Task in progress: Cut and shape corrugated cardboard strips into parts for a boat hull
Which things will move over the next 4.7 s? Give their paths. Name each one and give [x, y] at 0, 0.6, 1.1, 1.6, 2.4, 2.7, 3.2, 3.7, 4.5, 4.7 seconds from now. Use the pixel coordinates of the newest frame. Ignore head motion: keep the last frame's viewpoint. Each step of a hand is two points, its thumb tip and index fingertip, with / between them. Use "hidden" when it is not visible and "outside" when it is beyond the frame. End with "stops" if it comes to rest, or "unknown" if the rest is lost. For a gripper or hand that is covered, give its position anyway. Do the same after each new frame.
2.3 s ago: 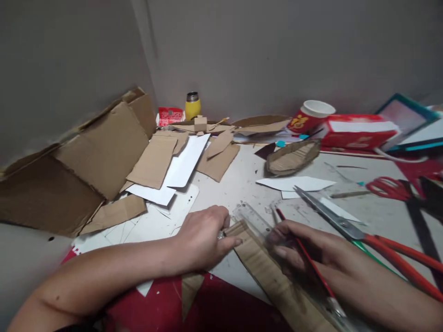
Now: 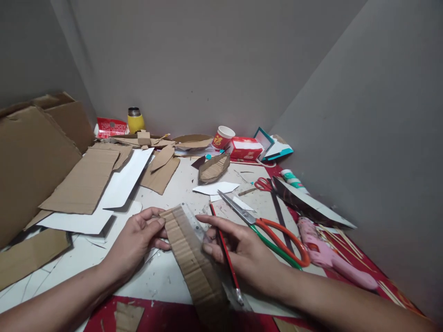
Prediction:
corrugated cardboard strip: [194, 263] [200, 270] [208, 282] [204, 264] [207, 251] [206, 251] [206, 254] [207, 265] [215, 262] [215, 262]
clear plastic ruler: [211, 254] [218, 245] [204, 255] [202, 253] [210, 238] [202, 244] [198, 242] [200, 251] [207, 255] [206, 253]
red pencil: [226, 252] [237, 234] [225, 257] [217, 262] [227, 251] [225, 249] [218, 253] [221, 263] [229, 253] [230, 253]
left hand: [174, 217]/[172, 219] [171, 226]/[171, 221] [164, 266]/[188, 252] [178, 271]/[185, 249] [174, 268]/[180, 254] [173, 271]/[182, 258] [176, 267]/[182, 246] [167, 274]/[183, 258] [172, 286]/[184, 263] [175, 284]/[185, 262]
right hand: [201, 247]/[191, 221] [212, 224]/[204, 206] [202, 253]/[189, 237] [201, 272]/[188, 234] [221, 248]/[196, 224] [216, 242]/[192, 229] [215, 261]/[190, 231] [227, 269]/[192, 243] [234, 260]/[201, 237] [236, 257]/[202, 241]

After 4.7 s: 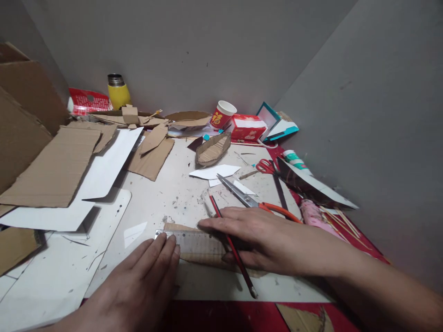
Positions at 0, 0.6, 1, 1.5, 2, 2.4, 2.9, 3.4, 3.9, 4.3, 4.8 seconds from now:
red pencil: [232, 244] [232, 242] [232, 242] [231, 242] [231, 241] [232, 241] [232, 240] [232, 239] [231, 238] [231, 238] [273, 197]
left hand: [170, 280]/[181, 255] [176, 279]/[181, 255] [176, 282]/[179, 257] [179, 284]/[180, 256] [186, 295]/[180, 254] [183, 295]/[180, 254] [184, 298]/[180, 257] [182, 296]/[182, 252] [186, 306]/[180, 255] [184, 306]/[180, 254] [188, 306]/[181, 254]
right hand: [239, 248]/[200, 232] [233, 246]/[203, 230] [234, 244]/[203, 229] [234, 242]/[203, 230] [235, 242]/[205, 232] [235, 244]/[204, 229] [235, 242]/[205, 230] [235, 238]/[203, 227] [235, 239]/[205, 228] [231, 239]/[203, 227] [246, 198]/[214, 209]

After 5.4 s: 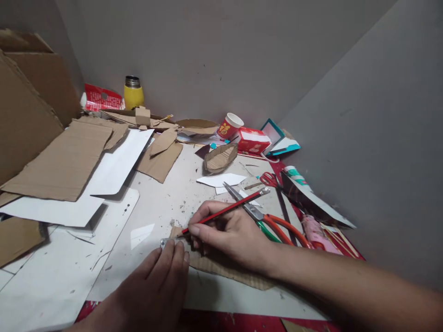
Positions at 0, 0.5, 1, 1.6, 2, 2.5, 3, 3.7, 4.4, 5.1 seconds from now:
clear plastic ruler: [194, 248] [199, 248] [196, 250] [194, 245] [194, 244] [192, 246] [192, 244] [184, 247] [188, 248] [188, 248]
red pencil: [223, 211] [217, 202] [215, 202] [217, 198] [215, 194] [214, 196] [220, 189] [209, 210] [209, 202] [212, 204]
left hand: [195, 307]/[187, 262] [192, 309]/[189, 260] [168, 257]/[181, 260] [162, 270]/[182, 254] [166, 278]/[181, 260] [170, 285]/[181, 260] [177, 281]/[182, 259] stops
right hand: [186, 227]/[192, 231] [186, 212]/[193, 218] [188, 209]/[194, 214] [190, 204]/[197, 211] [194, 199]/[198, 207] [188, 207]/[193, 211] [194, 202]/[199, 205] [183, 230]/[186, 233] [187, 227]/[189, 227] [186, 226]/[191, 228]

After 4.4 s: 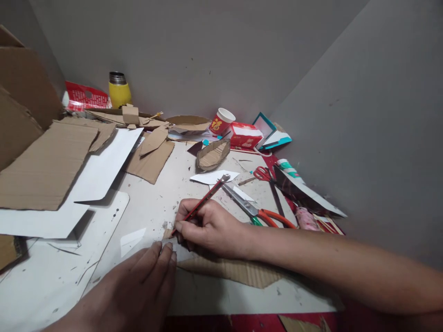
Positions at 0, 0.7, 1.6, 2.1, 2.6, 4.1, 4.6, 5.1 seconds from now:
corrugated cardboard strip: [221, 267] [221, 267] [221, 267] [221, 267] [219, 264] outside [220, 307] [145, 282]
clear plastic ruler: [181, 253] [182, 252] [185, 249] [190, 255] [195, 254] [221, 195] [203, 242] [245, 207]
red pencil: [201, 203] [204, 204] [227, 205] [244, 268] [257, 272] [311, 261] [305, 278] [327, 260]
left hand: [169, 292]/[176, 268] [169, 288]/[177, 266] [168, 292]/[177, 264] [159, 276]/[176, 274] [162, 267]/[181, 262] outside [183, 268]/[171, 238] [170, 232]/[165, 207]
right hand: [179, 231]/[181, 231] [178, 230]/[182, 232] [199, 225]/[204, 231] [222, 264]/[204, 231] [238, 256]/[219, 234] [236, 243]/[229, 226] [234, 301]/[226, 277] [242, 239]/[232, 222]

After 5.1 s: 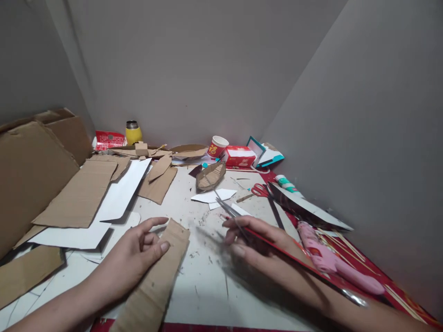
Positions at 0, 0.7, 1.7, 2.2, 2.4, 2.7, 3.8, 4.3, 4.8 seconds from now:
corrugated cardboard strip: [156, 281] [169, 291] [178, 291] [178, 291] [178, 291] [178, 291] [180, 273] [182, 269] [184, 265]
clear plastic ruler: [232, 219] [205, 244] [200, 257] [200, 253] [201, 257] [197, 257] [207, 231] [201, 258] [195, 260]
red pencil: [294, 259] [263, 266] [253, 273] [256, 275] [257, 281] [250, 270] [261, 239] [262, 264] [249, 269]
left hand: [174, 240]/[171, 223] [151, 255]/[163, 239] [165, 274]/[181, 260] [165, 275]/[181, 262] [164, 275]/[183, 261] [166, 279]/[184, 262] [176, 284]/[180, 279] unknown
right hand: [230, 245]/[224, 233] [233, 252]/[215, 229] [226, 268]/[209, 245] [228, 267]/[212, 247] [227, 270]/[212, 252] [225, 256]/[208, 248] [234, 235]/[222, 222] [233, 256]/[216, 243] [225, 260]/[208, 247]

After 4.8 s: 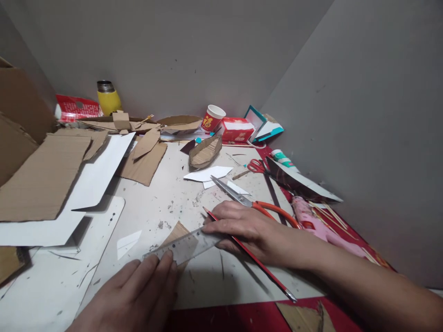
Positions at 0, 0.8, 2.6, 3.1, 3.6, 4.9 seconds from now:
clear plastic ruler: [187, 247] [187, 246] [179, 249] [186, 257] [195, 265] [169, 250]
red pencil: [248, 253] [246, 254] [207, 202] [235, 200] [250, 272] [190, 227]
right hand: [220, 245]/[201, 232] [218, 244]/[202, 234] [177, 224]/[188, 237] [191, 211]/[202, 226] [220, 276]/[201, 249] [160, 248]/[158, 235]

